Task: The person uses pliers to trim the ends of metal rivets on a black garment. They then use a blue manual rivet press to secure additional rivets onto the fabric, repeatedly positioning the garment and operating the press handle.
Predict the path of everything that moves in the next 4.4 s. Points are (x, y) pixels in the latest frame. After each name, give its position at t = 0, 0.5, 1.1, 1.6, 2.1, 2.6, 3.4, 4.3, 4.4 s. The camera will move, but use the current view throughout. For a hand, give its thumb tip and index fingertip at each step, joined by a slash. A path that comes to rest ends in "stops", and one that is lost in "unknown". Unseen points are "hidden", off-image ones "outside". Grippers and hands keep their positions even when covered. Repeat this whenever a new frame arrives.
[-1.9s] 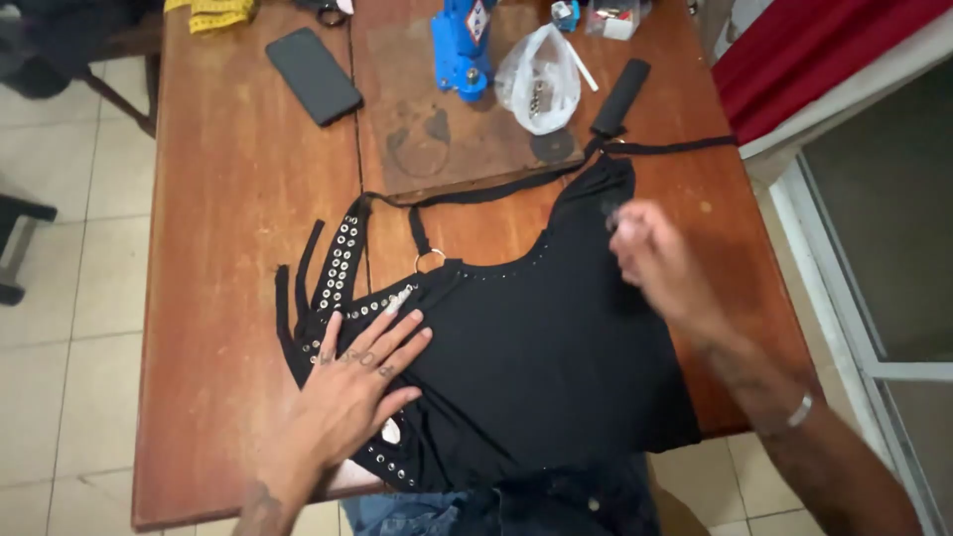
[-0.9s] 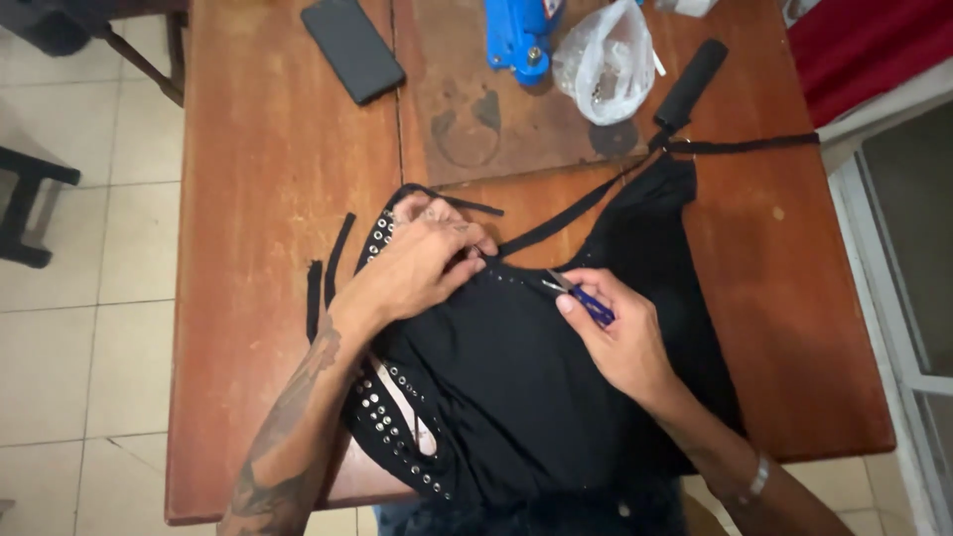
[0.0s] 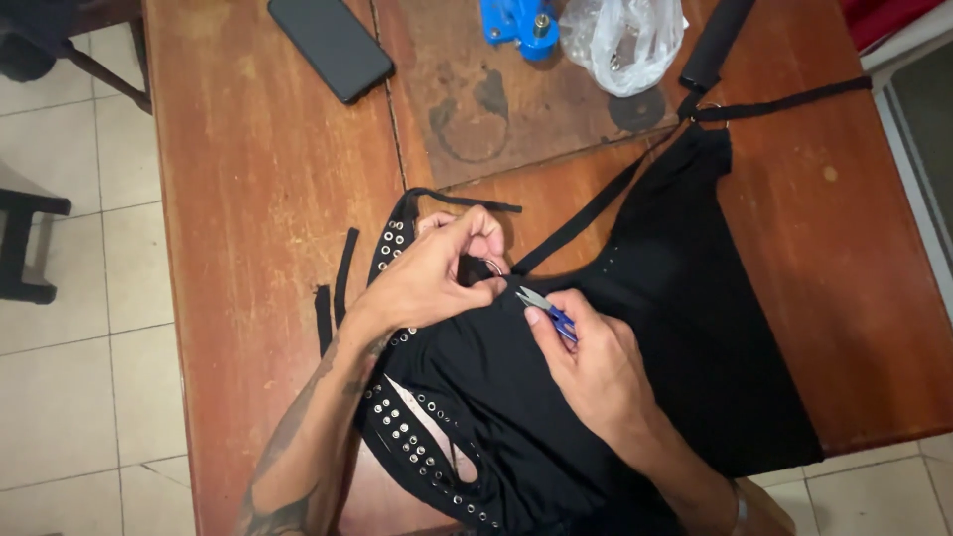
black garment with metal eyelets: (548, 380) (546, 385) (546, 391) (547, 393) (544, 397) (541, 397) (549, 391) (581, 378) (588, 374)
small blue-handled thread snips: (549, 313) (546, 317) (545, 319) (548, 327) (544, 325) (538, 321) (574, 327) (684, 270) (682, 247)
left hand: (497, 287)/(493, 263) (498, 300)/(498, 259) (498, 300)/(494, 264) (505, 298)/(504, 271) (502, 298)/(491, 268) (497, 300)/(490, 268) (513, 298)/(515, 276) (542, 270)/(524, 301) (543, 276)/(524, 305)
right hand: (534, 317)/(547, 313) (529, 321)/(542, 321) (526, 321)/(542, 323) (529, 331)/(543, 330) (529, 333)/(546, 331) (525, 329)/(543, 335) (557, 337)/(577, 332) (659, 294)/(693, 260) (660, 279)/(695, 240)

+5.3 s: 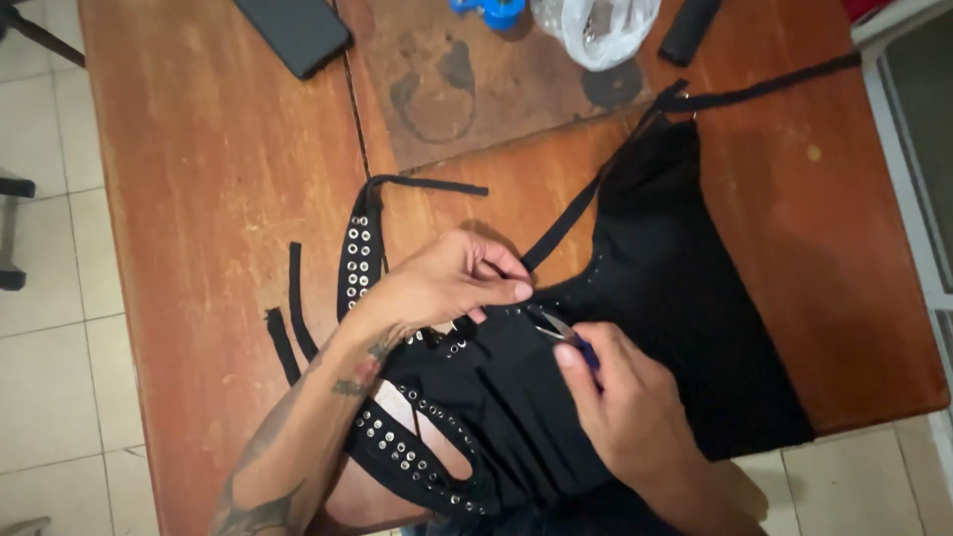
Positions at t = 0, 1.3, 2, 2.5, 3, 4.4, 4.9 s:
small blue-handled thread snips: (570, 338) (542, 330) (551, 324) (546, 327) (546, 327) (566, 329) (561, 330)
left hand: (531, 293)/(530, 292) (535, 298)/(521, 292) (535, 299)/(523, 291) (536, 299)/(522, 293) (536, 299)/(523, 293) (530, 298)/(514, 278) (531, 302)/(517, 280)
right hand: (567, 357)/(572, 342) (530, 337)/(557, 351) (538, 333)/(567, 351) (534, 338)/(561, 353) (533, 336)/(560, 348) (555, 340)/(571, 341) (549, 342)/(569, 345)

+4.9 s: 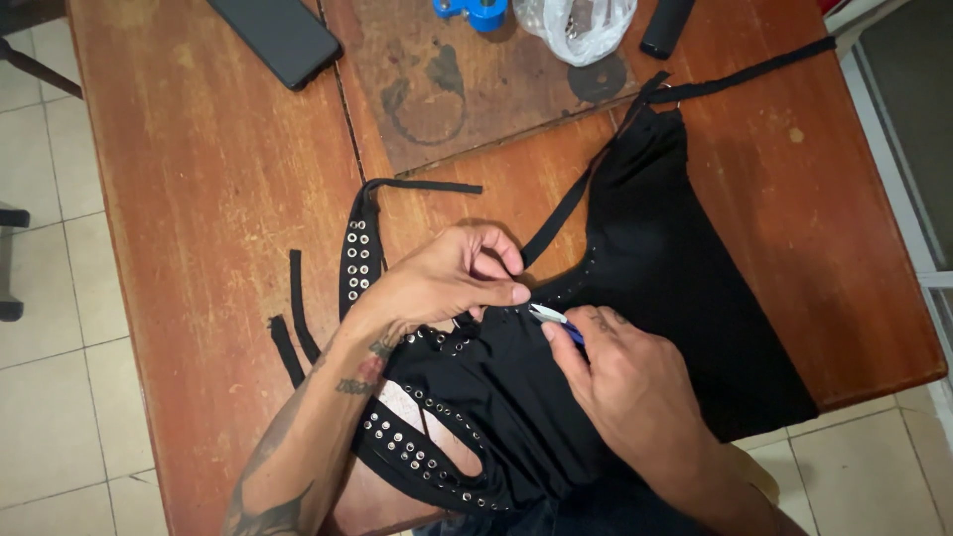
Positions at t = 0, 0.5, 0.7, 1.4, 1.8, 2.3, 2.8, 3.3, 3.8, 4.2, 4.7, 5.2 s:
small blue-handled thread snips: (560, 322) (559, 322) (555, 323) (576, 319) (578, 321) (566, 322) (563, 322) (554, 321) (623, 302) (587, 321) (575, 319) (571, 320)
right hand: (549, 334)/(569, 336) (547, 333)/(568, 339) (543, 334)/(568, 340) (565, 338)/(584, 331) (566, 334)/(587, 325) (557, 331)/(582, 341) (553, 334)/(574, 338) (548, 330)/(574, 343) (609, 316)/(634, 306) (574, 334)/(595, 325) (563, 332)/(585, 336) (563, 328)/(587, 347)

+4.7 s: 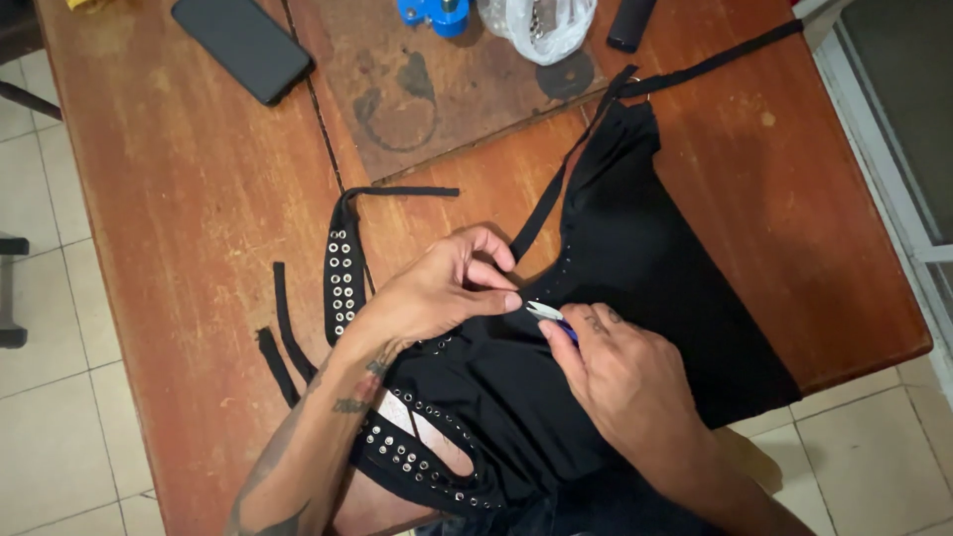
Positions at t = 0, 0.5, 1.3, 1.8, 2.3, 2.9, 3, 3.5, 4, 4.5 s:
black garment with metal eyelets: (543, 380) (543, 381) (548, 378) (545, 380) (545, 380) (546, 383) (546, 383) (564, 367) (573, 367) (562, 374)
small blue-handled thread snips: (555, 317) (552, 318) (585, 313) (567, 314) (562, 315) (551, 312) (560, 316) (634, 298) (617, 311) (595, 320)
left hand: (519, 303)/(508, 274) (517, 306)/(506, 279) (525, 299)/(519, 270) (524, 303)/(518, 269) (523, 306)/(518, 273) (524, 309)/(518, 278) (523, 307)/(519, 276) (543, 283)/(531, 265) (541, 278)/(543, 264) (543, 290)/(530, 273)
right hand: (544, 330)/(567, 333) (544, 326)/(570, 344) (575, 327)/(590, 313) (560, 326)/(576, 322) (554, 326)/(577, 336) (547, 327)/(577, 343) (552, 328)/(580, 342) (621, 309)/(629, 295) (603, 327)/(613, 309) (584, 334)/(599, 322)

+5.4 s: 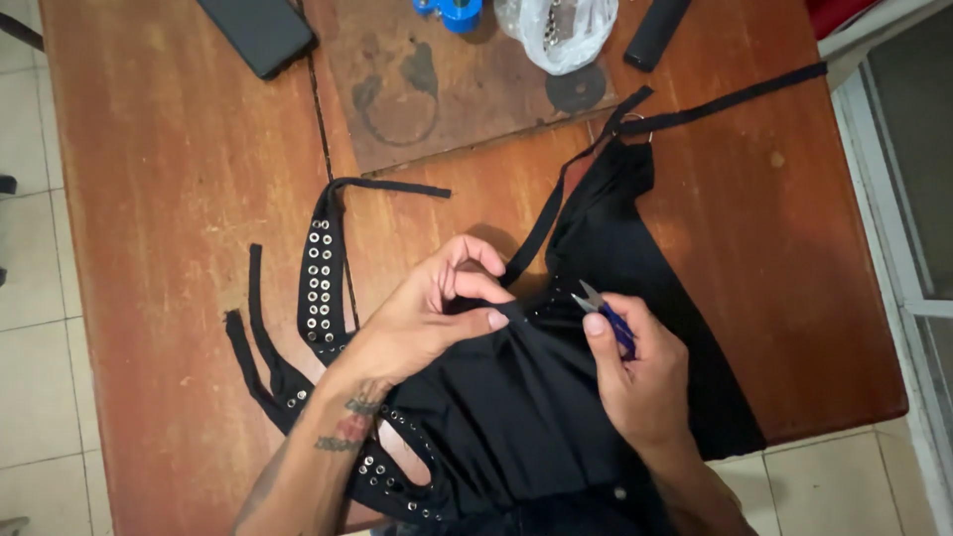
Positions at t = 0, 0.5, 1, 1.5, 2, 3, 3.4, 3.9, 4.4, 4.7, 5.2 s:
black garment with metal eyelets: (539, 380) (544, 389) (542, 398) (541, 399) (538, 401) (540, 399) stops
small blue-handled thread snips: (605, 316) (612, 321) (584, 343) (571, 344) (569, 344) (562, 342) (575, 339) (601, 337) (587, 341) (587, 340) (579, 337)
left hand: (505, 318)/(496, 277) (527, 317)/(515, 287) (526, 320)/(510, 288) (527, 324)/(511, 290) (527, 323)/(511, 289) (525, 323)/(507, 288) (523, 317)/(502, 286) (544, 310)/(521, 276) (533, 304)/(516, 277) stops
right hand: (594, 320)/(597, 307) (600, 326)/(600, 317) (573, 357)/(594, 345) (558, 357)/(582, 351) (557, 356)/(577, 352) (551, 349)/(578, 358) (562, 348)/(588, 345) (588, 346)/(608, 337) (577, 352)/(597, 346) (576, 351)/(594, 345) (571, 347)/(587, 345)

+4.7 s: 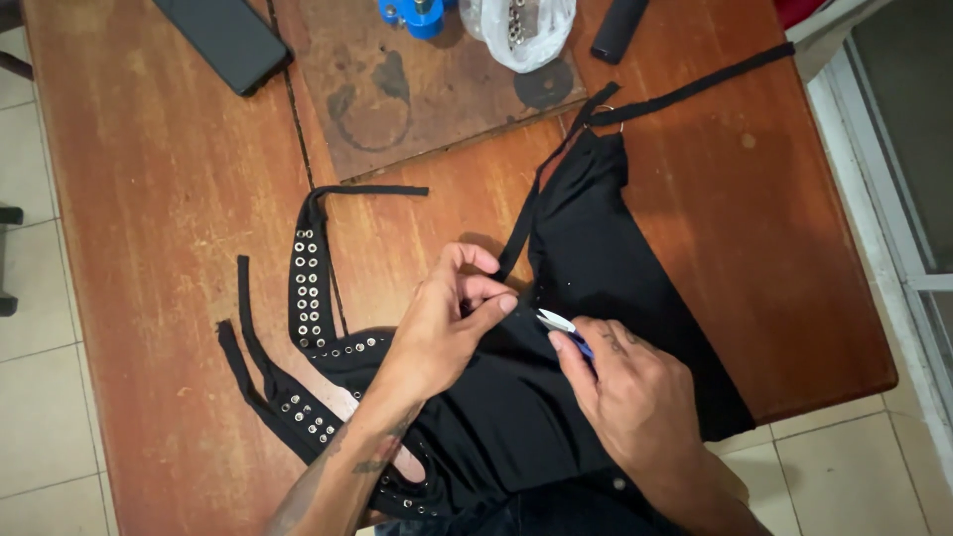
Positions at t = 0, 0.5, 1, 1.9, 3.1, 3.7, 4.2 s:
black garment with metal eyelets: (527, 384) (527, 386) (527, 387) (540, 370) (540, 386) stops
small blue-handled thread snips: (566, 329) (558, 327) (549, 324) (640, 302) (584, 317) (576, 315) (571, 314)
left hand: (509, 298)/(494, 274) (510, 299)/(494, 278) (508, 298)/(491, 278) (528, 282)/(523, 286) (533, 283)/(533, 306) stops
right hand: (556, 340)/(574, 334) (550, 337)/(566, 334) (541, 333)/(564, 333) (622, 307)/(636, 293) (575, 332)/(592, 320) (565, 327)/(586, 322) (562, 327)/(585, 331)

